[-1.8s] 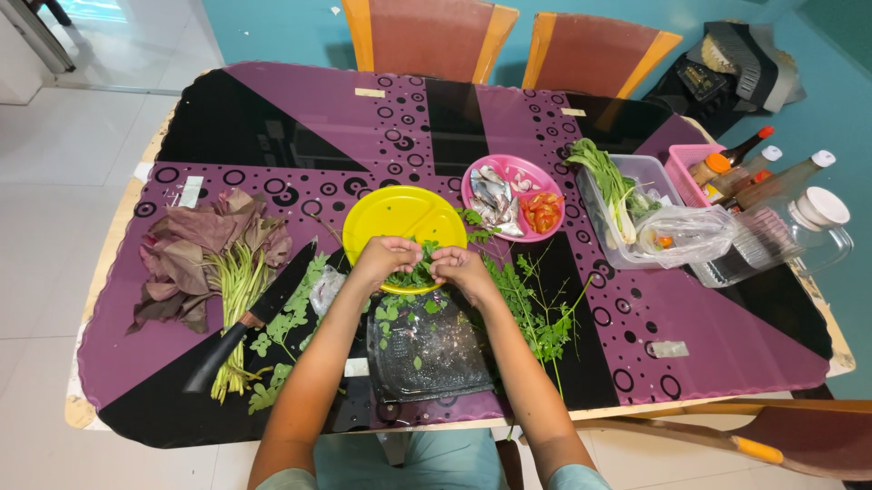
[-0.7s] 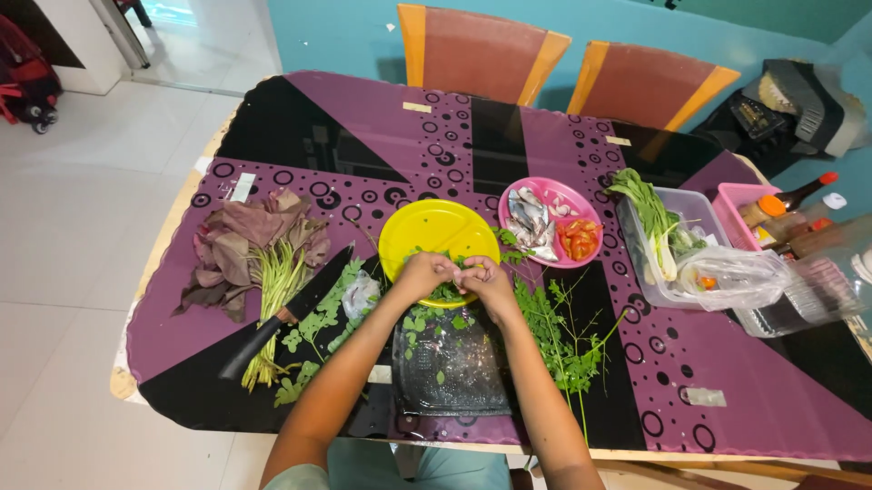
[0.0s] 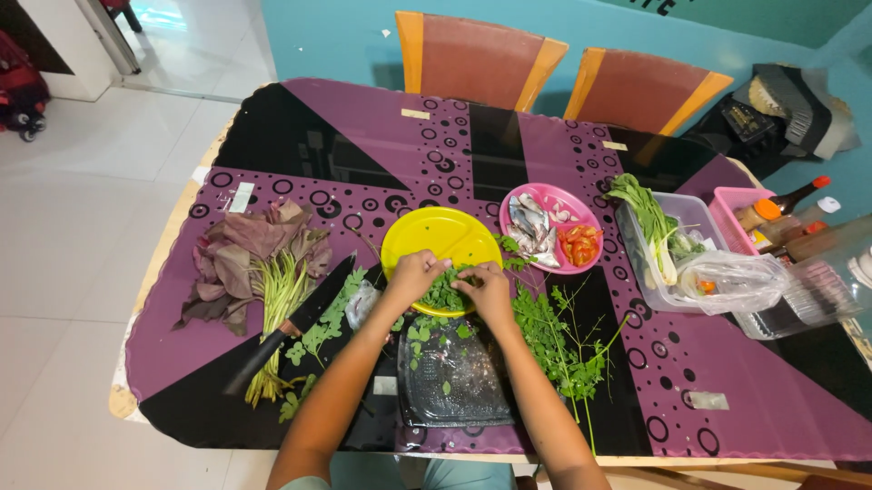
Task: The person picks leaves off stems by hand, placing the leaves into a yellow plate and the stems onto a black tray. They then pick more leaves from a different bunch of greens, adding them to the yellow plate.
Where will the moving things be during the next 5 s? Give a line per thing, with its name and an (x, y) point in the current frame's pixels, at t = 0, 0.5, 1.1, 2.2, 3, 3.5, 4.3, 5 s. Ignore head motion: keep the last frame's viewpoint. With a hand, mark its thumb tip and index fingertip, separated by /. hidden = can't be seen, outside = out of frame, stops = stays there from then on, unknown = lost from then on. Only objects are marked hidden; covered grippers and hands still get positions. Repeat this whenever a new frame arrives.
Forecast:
long branching moringa stem: (574, 354) (574, 354) (560, 348) (584, 360) (562, 360) (571, 357) (597, 358) (597, 358)
small moringa sprig: (450, 276) (452, 277) (475, 273) hidden hidden hidden hidden hidden
small moringa sprig: hidden hidden hidden hidden hidden (491, 338) (461, 292) (465, 283)
left hand: (449, 264)/(433, 270) (448, 267)/(432, 273) (482, 266)/(467, 268) (548, 297)/(551, 278) (511, 331)/(511, 332) (502, 332)/(500, 342) (460, 277)/(467, 280) (463, 292)/(463, 283)
right hand: (456, 287)/(463, 275) (468, 275)/(470, 275) (531, 294)/(538, 296) (571, 305)/(566, 293) (522, 329)/(519, 317) (556, 321)/(552, 318) (471, 296)/(460, 298) (461, 296)/(457, 297)

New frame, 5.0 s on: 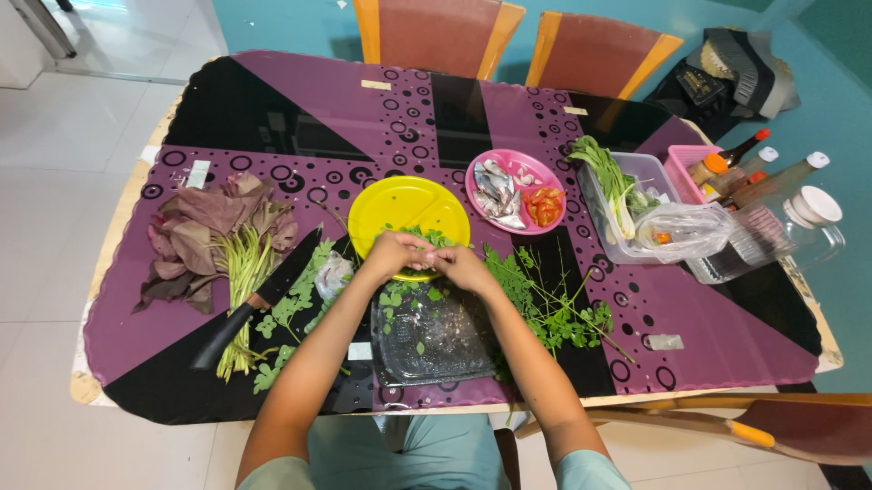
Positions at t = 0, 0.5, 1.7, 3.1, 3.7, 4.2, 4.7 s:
long branching moringa stem: (561, 310) (561, 310) (561, 310) (567, 297) (537, 304) (540, 288) (532, 291)
left hand: (430, 256)/(430, 249) (424, 236)/(420, 238) (419, 218)/(415, 219) (568, 299)/(565, 274) (539, 276)/(538, 276) (523, 297)/(523, 293) (530, 267)/(525, 242)
right hand: (429, 261)/(425, 263) (436, 254)/(430, 260) (423, 248)/(431, 242) (609, 224)/(606, 216) (557, 265)/(555, 262) (548, 261)/(542, 253) (547, 267)/(545, 252)

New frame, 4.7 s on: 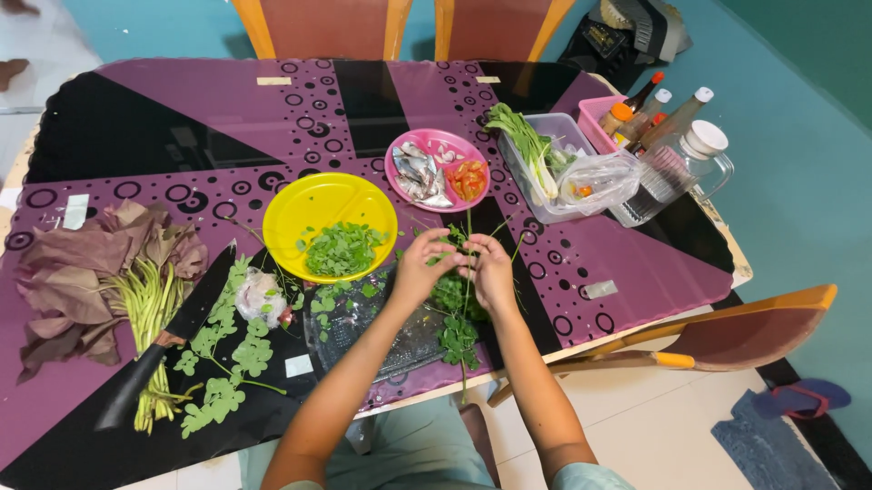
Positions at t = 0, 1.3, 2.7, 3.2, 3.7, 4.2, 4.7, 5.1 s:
long branching moringa stem: (466, 279) (475, 286) (479, 282) (478, 275) (489, 274) (489, 274) (480, 280) (484, 274)
small moringa sprig: hidden hidden hidden (483, 303) (526, 310) (473, 292) (494, 295) (438, 273)
left hand: (456, 257)/(448, 233) (361, 222)/(352, 225) (472, 285)/(471, 278) (467, 269)/(464, 269) (451, 261)/(452, 263) (468, 286)/(470, 274) (454, 276)/(456, 262) (439, 278)/(436, 261)
right hand: (476, 252)/(472, 238) (490, 243)/(486, 245) (482, 281)/(478, 281) (477, 282)/(475, 293) (520, 286)/(518, 298) (477, 281)/(458, 267) (492, 274)/(486, 251) (438, 262)/(427, 239)

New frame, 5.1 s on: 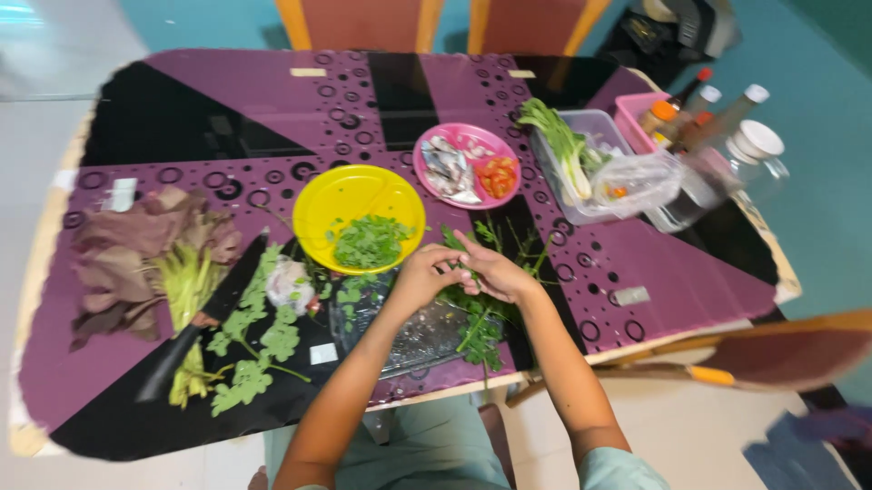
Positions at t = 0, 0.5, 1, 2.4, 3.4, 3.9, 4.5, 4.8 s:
small moringa sprig: (463, 269) (393, 236) (390, 232) (382, 228) (383, 228) (366, 231) hidden hidden
left hand: (464, 275)/(461, 257) (381, 234)/(382, 233) (380, 221)/(381, 212) (382, 220)/(382, 218) (380, 222)/(373, 219) (351, 217)/(346, 208) (412, 224)/(407, 217) (464, 243)/(460, 235)
right hand: (463, 258)/(453, 234) (404, 242)/(398, 246) (402, 229)/(396, 227) (391, 218)/(386, 223) (393, 220)/(391, 219) (374, 238)/(373, 230) (474, 279)/(497, 257) (504, 306)/(510, 281)

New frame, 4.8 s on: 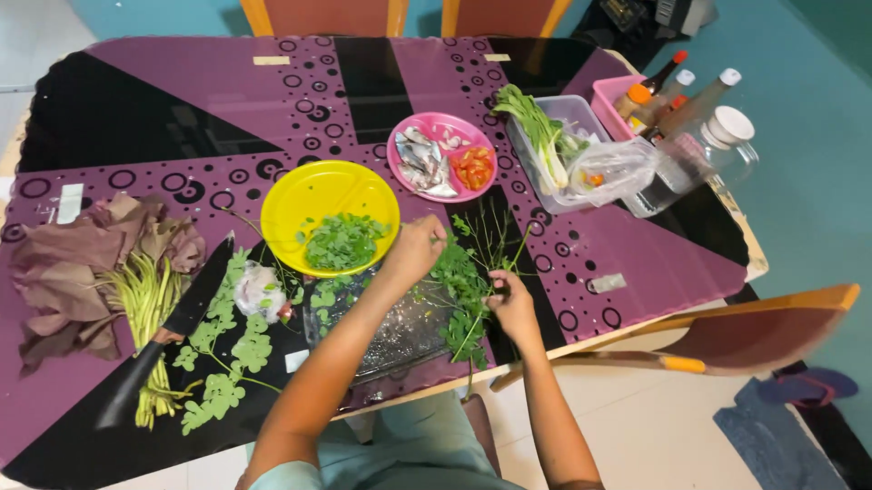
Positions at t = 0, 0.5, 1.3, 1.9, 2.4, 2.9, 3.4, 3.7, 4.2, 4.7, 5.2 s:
long branching moringa stem: (496, 265) (538, 278) (504, 293) stops
leafy moringa sprig: (463, 293) (463, 293) (504, 270) (434, 272) (359, 266) (353, 258) (356, 262) (368, 257) (387, 264) (370, 267) (359, 257)
left hand: (442, 241)/(437, 233) (457, 299)/(449, 285) (455, 271)/(446, 257) (435, 267)/(432, 259) (321, 248)/(308, 236) (346, 252)/(347, 251) (352, 262)/(357, 275) (352, 270)/(357, 282) (315, 240)/(327, 242) (360, 259)/(344, 249) (352, 251)/(347, 248)
right hand: (486, 300)/(491, 275) (549, 276)/(552, 255) (506, 282)/(516, 277) (452, 263)/(451, 264) (375, 242)/(370, 242) (355, 253)/(358, 254) (366, 249)/(370, 256) (389, 246)/(390, 250) (416, 255)/(419, 254) (388, 262)/(390, 265) (361, 253)/(362, 247)

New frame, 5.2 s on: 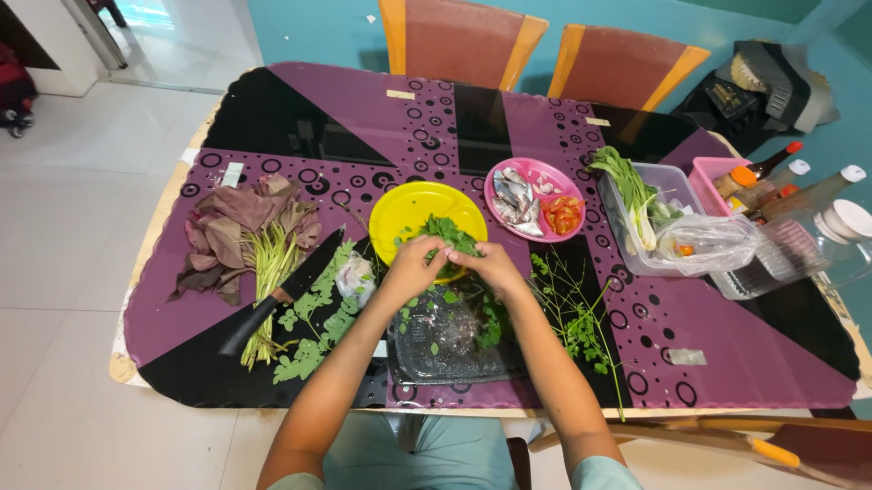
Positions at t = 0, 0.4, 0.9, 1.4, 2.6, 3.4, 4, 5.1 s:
leafy moringa sprig: (458, 256) (455, 258) (447, 254) (448, 250) (486, 255) (463, 252) (463, 254) (480, 253)
left hand: (449, 251)/(444, 248) (445, 252)/(439, 252) (440, 252)/(430, 249) (440, 246)/(440, 244) (435, 249)/(431, 231) (447, 238)/(449, 232) (439, 238)/(440, 238) (463, 230)/(462, 233)
right hand: (453, 257)/(452, 253) (451, 252)/(446, 248) (443, 247)/(443, 246) (449, 237)/(447, 241) (494, 229)/(488, 231) (454, 235)/(455, 235) (454, 238)/(455, 235) (471, 227)/(473, 227)

